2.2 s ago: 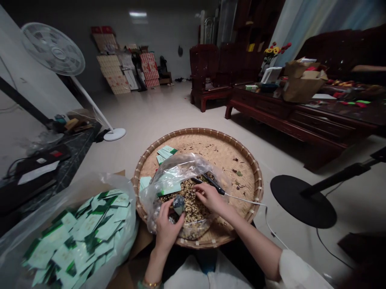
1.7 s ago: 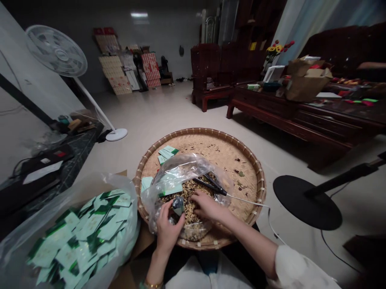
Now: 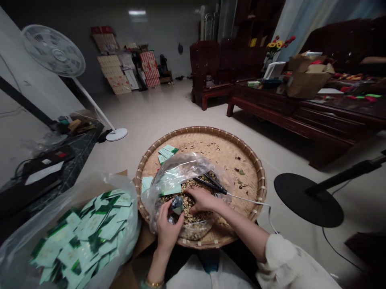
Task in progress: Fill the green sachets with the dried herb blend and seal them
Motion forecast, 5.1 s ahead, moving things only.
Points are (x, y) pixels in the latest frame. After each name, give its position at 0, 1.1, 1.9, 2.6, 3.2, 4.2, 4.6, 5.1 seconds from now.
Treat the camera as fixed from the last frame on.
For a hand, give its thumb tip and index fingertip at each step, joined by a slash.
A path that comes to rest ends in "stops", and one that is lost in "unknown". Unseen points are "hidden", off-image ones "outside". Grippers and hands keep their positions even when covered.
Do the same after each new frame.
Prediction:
green sachet: (176, 207) (177, 208) (177, 208) (176, 208) (186, 201) (186, 205) stops
left hand: (180, 210)/(173, 200) (180, 211)/(173, 200) (180, 211)/(173, 200) (180, 212)/(174, 201) (185, 207)/(182, 194) stops
right hand: (191, 215)/(184, 190) (199, 208)/(188, 192) (193, 215)/(183, 193) (197, 202)/(189, 197) (202, 200)/(197, 193) (198, 200)/(185, 193) (197, 198)/(180, 192) (193, 196)/(183, 193)

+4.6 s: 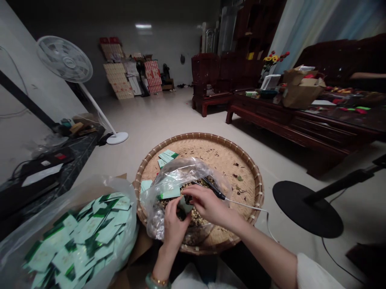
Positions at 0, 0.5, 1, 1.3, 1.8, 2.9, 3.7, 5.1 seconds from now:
green sachet: (184, 208) (184, 208) (176, 206) (176, 207) (177, 208) (180, 207) (183, 209) (193, 209)
left hand: (187, 210)/(183, 197) (185, 212)/(183, 197) (182, 209)/(174, 197) (181, 209)/(172, 198) (181, 210)/(174, 199) (183, 211)/(176, 198) (184, 212)/(179, 198) (191, 218)/(189, 207)
right hand: (196, 201)/(180, 195) (192, 199)/(183, 196) (199, 195)/(192, 194) (200, 202)/(195, 200) (195, 203)/(191, 202) (190, 185)/(185, 182) (189, 196)/(186, 198) (199, 205)/(203, 213)

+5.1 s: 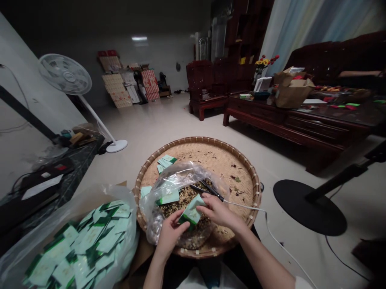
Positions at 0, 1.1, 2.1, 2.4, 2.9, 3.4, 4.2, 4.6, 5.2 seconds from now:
green sachet: (192, 213) (190, 226) (183, 214) (184, 219) (188, 226) (186, 219) (189, 225) stops
black handheld heat sealer: (208, 192) (208, 192) (208, 192) (208, 192) (208, 192) (215, 191) (197, 204) stops
left hand: (190, 222)/(187, 211) (185, 231)/(193, 215) (188, 218)/(186, 211) (183, 210)/(184, 210) (188, 211)/(187, 218) (187, 211)/(188, 207) (199, 219)/(194, 213) (189, 207)/(194, 214) (190, 208)/(195, 216)
right hand: (197, 207)/(201, 216) (198, 225)/(195, 226) (189, 211)/(184, 207) (188, 208)/(186, 208) (185, 205)/(184, 209) (194, 193)/(193, 190) (201, 210)/(193, 201) (199, 210)/(190, 205) (197, 211)/(191, 206)

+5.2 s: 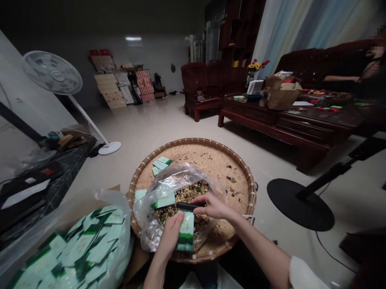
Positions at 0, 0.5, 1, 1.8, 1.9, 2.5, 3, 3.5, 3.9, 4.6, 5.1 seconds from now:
green sachet: (186, 230) (185, 231) (178, 224) (185, 231) (188, 233) hidden hidden hidden hidden hidden hidden
green sachet: (164, 201) (164, 201) (164, 201) (164, 201) (164, 201) (164, 201) (175, 209) (188, 218) (190, 212) (189, 217) (187, 218)
black handheld heat sealer: (193, 207) (193, 208) (197, 197) (202, 193) stops
left hand: (186, 211)/(191, 219) (185, 212)/(190, 220) (179, 209)/(186, 215) (187, 215)/(188, 227) (188, 216)/(190, 228) (162, 212)/(163, 202) (165, 203)/(166, 199) (190, 212)/(186, 206) (185, 216)/(184, 213) (176, 215)/(178, 212) (175, 217)/(179, 215)
right hand: (193, 214)/(187, 209) (195, 213)/(190, 207) (196, 202)/(194, 199) (185, 211)/(186, 213) (187, 212)/(189, 214) (194, 204)/(194, 206) (194, 209)/(193, 210) (192, 208)/(185, 198) (201, 203)/(196, 204) (196, 214)/(195, 219) (191, 221)/(186, 221)

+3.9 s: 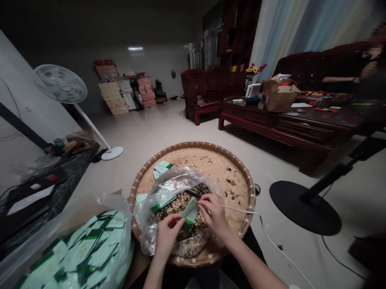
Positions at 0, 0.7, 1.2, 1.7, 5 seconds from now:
green sachet: (189, 214) (188, 219) (186, 221) (187, 225) (163, 220)
left hand: (185, 219)/(183, 216) (176, 218)/(177, 215) (174, 219)/(179, 218) (174, 219)/(179, 216) (169, 224)/(162, 213)
right hand: (200, 206)/(194, 206) (195, 216)/(194, 222) (190, 223)/(185, 224) (192, 221)/(185, 229) (183, 218)/(177, 212)

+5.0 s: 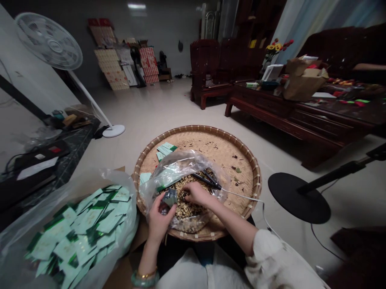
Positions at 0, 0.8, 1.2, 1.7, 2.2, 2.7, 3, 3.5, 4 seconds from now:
green sachet: (168, 200) (186, 196) (188, 198) (185, 199) (185, 202) (187, 203) (188, 201) (185, 201) (185, 200)
left hand: (173, 204)/(166, 193) (186, 201)/(185, 188) (190, 201)/(187, 187) (188, 202)/(184, 187) (188, 203)/(184, 188) (187, 204)/(187, 188) (188, 204)/(188, 187) (180, 203)/(182, 190) (181, 200)/(179, 189)
right hand: (187, 198)/(180, 192) (201, 188)/(196, 182) (200, 192)/(190, 189) (195, 189)/(188, 182) (200, 188)/(194, 189) (194, 202)/(191, 201) (198, 197)/(194, 197) (197, 196)/(193, 198) (196, 198)/(187, 190)

